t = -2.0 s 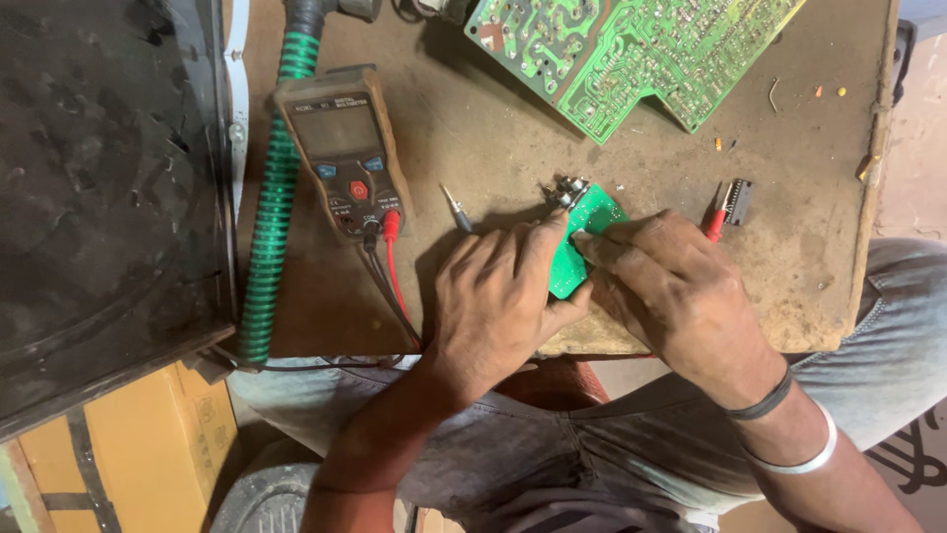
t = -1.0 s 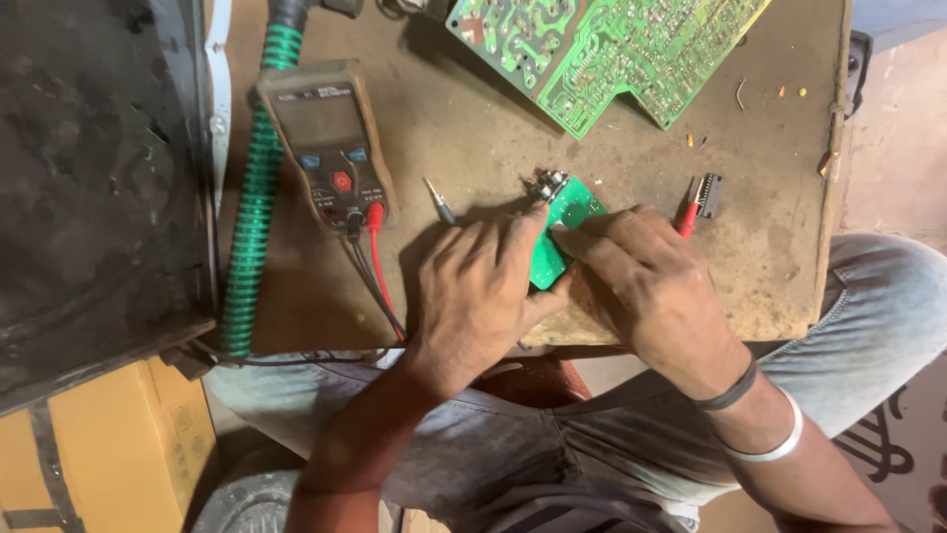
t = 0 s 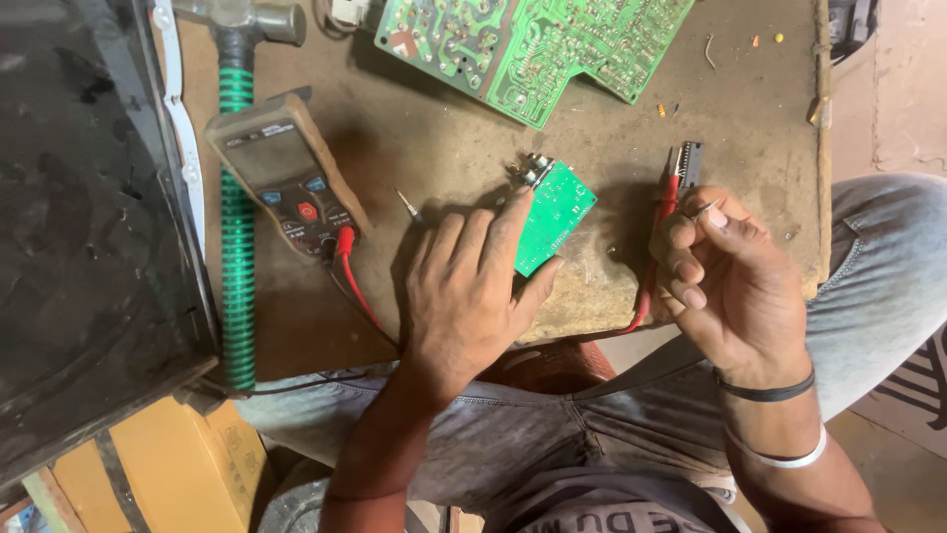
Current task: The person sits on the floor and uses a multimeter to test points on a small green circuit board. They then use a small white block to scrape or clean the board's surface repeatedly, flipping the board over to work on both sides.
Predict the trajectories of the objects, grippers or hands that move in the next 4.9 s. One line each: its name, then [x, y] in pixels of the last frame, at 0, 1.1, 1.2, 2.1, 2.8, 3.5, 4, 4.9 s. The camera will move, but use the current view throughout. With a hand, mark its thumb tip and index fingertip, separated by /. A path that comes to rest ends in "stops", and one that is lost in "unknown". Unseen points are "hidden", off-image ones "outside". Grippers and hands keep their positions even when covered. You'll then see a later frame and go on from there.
small green circuit board: [549, 218] [550, 219] [550, 219] [555, 225] [554, 223] [490, 329] [443, 326] [465, 286]
small white scraper blade: [703, 212] [678, 244] [668, 254] [639, 291] [589, 222] stops
left hand: [556, 261]/[525, 188] [556, 262]/[524, 186] [555, 262]/[524, 187] [557, 267]/[533, 197] [557, 264]/[527, 193] [524, 350]/[439, 314] [481, 331]/[373, 323] [500, 304]/[409, 274]
right hand: [720, 214]/[699, 207] [698, 244]/[681, 240] [690, 258]/[672, 250] [664, 291]/[670, 282] [712, 200]/[721, 187] [684, 227]/[693, 223] [532, 296]/[518, 269] [562, 237]/[567, 230]

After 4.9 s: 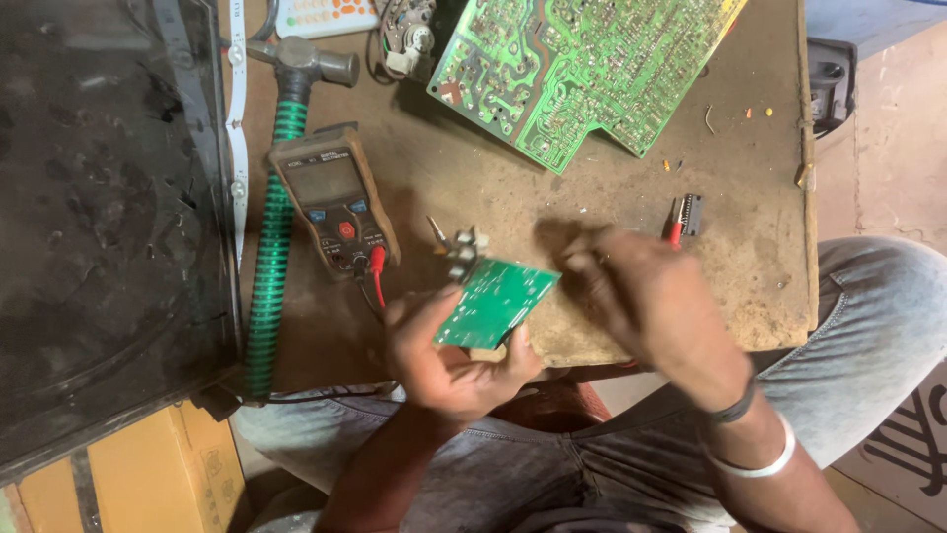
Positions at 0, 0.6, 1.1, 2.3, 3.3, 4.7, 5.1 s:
small green circuit board: [494, 302] [547, 259] [547, 254] [553, 255] [551, 265] [558, 255] [558, 260]
small white scraper blade: [603, 254] [603, 254] [603, 254] [571, 283] [548, 276] [569, 272] [590, 273]
left hand: [523, 322]/[446, 287] [544, 287]/[527, 232] [559, 284]/[527, 226] [566, 301]/[512, 208] [554, 304]/[533, 256] [570, 307]/[542, 235] [573, 316]/[543, 243]
right hand: [580, 264]/[584, 259] [709, 244]/[712, 236] [628, 234]/[632, 217] [579, 293]/[586, 276] [568, 288]/[560, 270] [579, 273]/[581, 256] [604, 282]/[612, 269]

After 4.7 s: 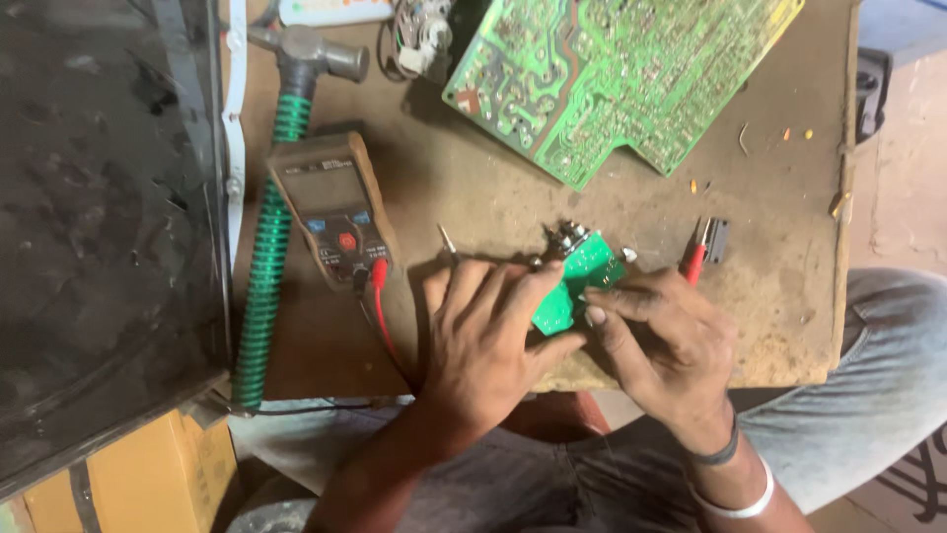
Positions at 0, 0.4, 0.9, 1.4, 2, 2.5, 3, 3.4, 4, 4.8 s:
small green circuit board: [574, 281] [574, 287] [566, 261] [578, 280] [561, 296] [569, 301] [577, 309] [572, 291] [562, 284] [576, 287]
small white scraper blade: [583, 298] [607, 301] [634, 287] [645, 279] [639, 277] [641, 278] [637, 274] [642, 277] [635, 271] [752, 347]
left hand: [582, 337]/[560, 260] [584, 346]/[560, 268] [537, 313]/[545, 268] [542, 305]/[521, 281] [520, 292]/[513, 288] [525, 298]/[533, 261] [536, 317]/[561, 289] [528, 298]/[543, 257] [555, 316]/[540, 246] [570, 316]/[543, 250]
right hand: [595, 301]/[599, 283] [621, 312]/[631, 300] [644, 301]/[654, 297] [648, 292]/[663, 281] [646, 282]/[659, 277] [647, 285]/[662, 278] [646, 281]/[656, 279] [645, 283]/[657, 280] [641, 281]/[654, 273] [760, 366]/[762, 355]

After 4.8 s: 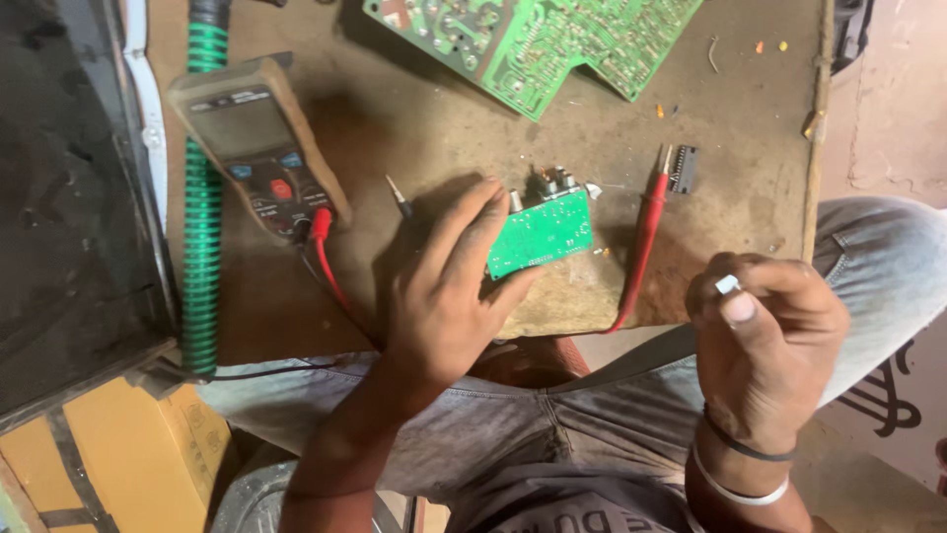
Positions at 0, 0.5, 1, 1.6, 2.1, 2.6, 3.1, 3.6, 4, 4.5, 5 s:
small white scraper blade: [727, 284] [695, 278] [655, 252] [607, 220] [522, 251] [546, 230] [581, 269] [618, 309] [661, 276] [573, 291] [575, 285]
left hand: [536, 265]/[500, 193] [536, 269]/[504, 198] [536, 274]/[496, 194] [539, 267]/[499, 193] [532, 271]/[503, 191] [538, 266]/[492, 191] [528, 276]/[497, 192] [539, 269]/[494, 194] [542, 269]/[503, 198] [548, 270]/[501, 193] [548, 307]/[555, 280]
right hand: [735, 303]/[737, 292] [688, 287]/[712, 275] [538, 253]/[533, 228] [614, 218]/[625, 211] [540, 256]/[540, 238] [564, 232]/[561, 222] [553, 302]/[506, 244] [632, 309]/[601, 285] [684, 288]/[660, 263] [588, 302]/[573, 274] [592, 297]/[589, 282]

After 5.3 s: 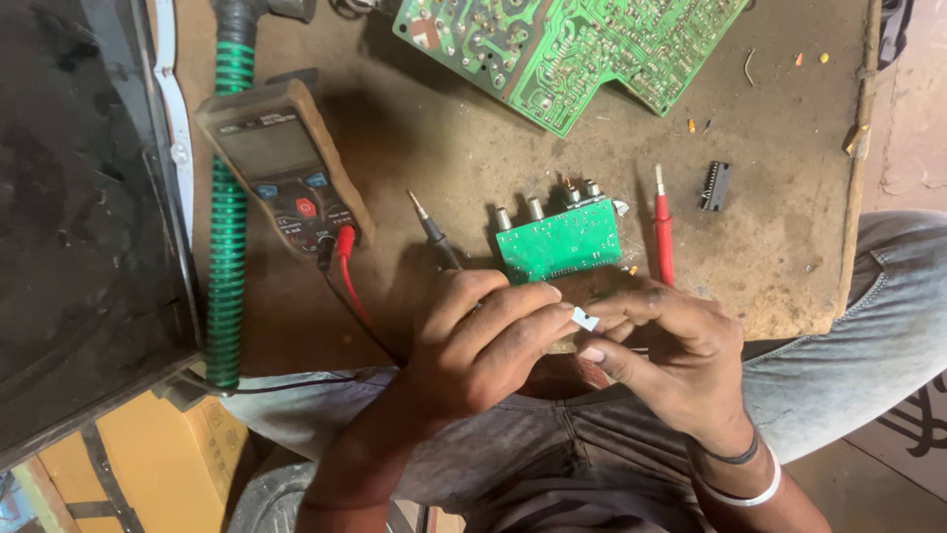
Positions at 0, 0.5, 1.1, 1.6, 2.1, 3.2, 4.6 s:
small green circuit board: [559, 241] [545, 241] [548, 242] [550, 245] [553, 243] [554, 249] [539, 254]
small white scraper blade: [584, 318] [600, 264] [559, 248] [558, 258] hidden hidden hidden
left hand: [564, 319]/[564, 303] [561, 278]/[493, 196] [552, 288]/[510, 208] [552, 295]/[516, 209] [552, 297]/[512, 211] [560, 284]/[512, 214] [541, 305]/[506, 221]
right hand: [592, 343]/[600, 308] [608, 276]/[623, 256] [574, 266]/[582, 250] [563, 263]/[568, 249] [632, 299]/[629, 284] [765, 376]/[747, 338] [537, 269]/[531, 258]

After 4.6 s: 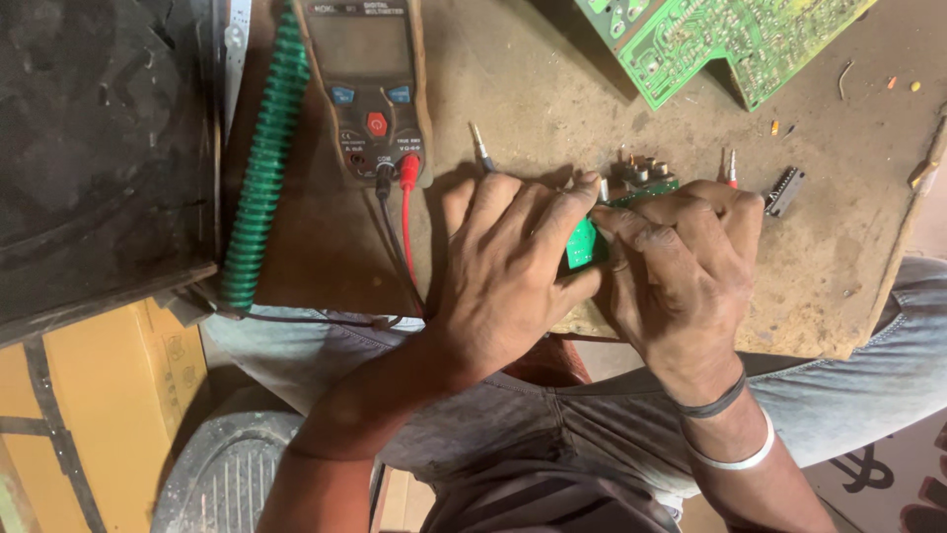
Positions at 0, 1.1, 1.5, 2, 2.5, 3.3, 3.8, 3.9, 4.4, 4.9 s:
small green circuit board: [614, 221] [618, 216] [626, 219] [628, 222] [645, 224] [645, 225] [642, 224] [640, 224] [628, 222] [629, 219]
small white scraper blade: hidden hidden hidden hidden [750, 282] [733, 278] [709, 283] [657, 252] [610, 210] [602, 217]
left hand: [593, 277]/[589, 178] [589, 275]/[591, 179] [588, 274]/[599, 176] [589, 273]/[602, 180] [625, 272]/[619, 175] [630, 273]/[616, 180] [623, 276]/[612, 176] [614, 278]/[613, 174] [615, 271]/[606, 175] [603, 271]/[600, 171]
right hand: [602, 238]/[608, 223] [607, 239]/[612, 225] [608, 240]/[617, 222] [614, 244]/[615, 222] [772, 290]/[748, 275] [756, 285]/[732, 266] [712, 284]/[716, 270] [676, 259]/[687, 245] [621, 215]/[632, 197] [610, 226]/[622, 210]

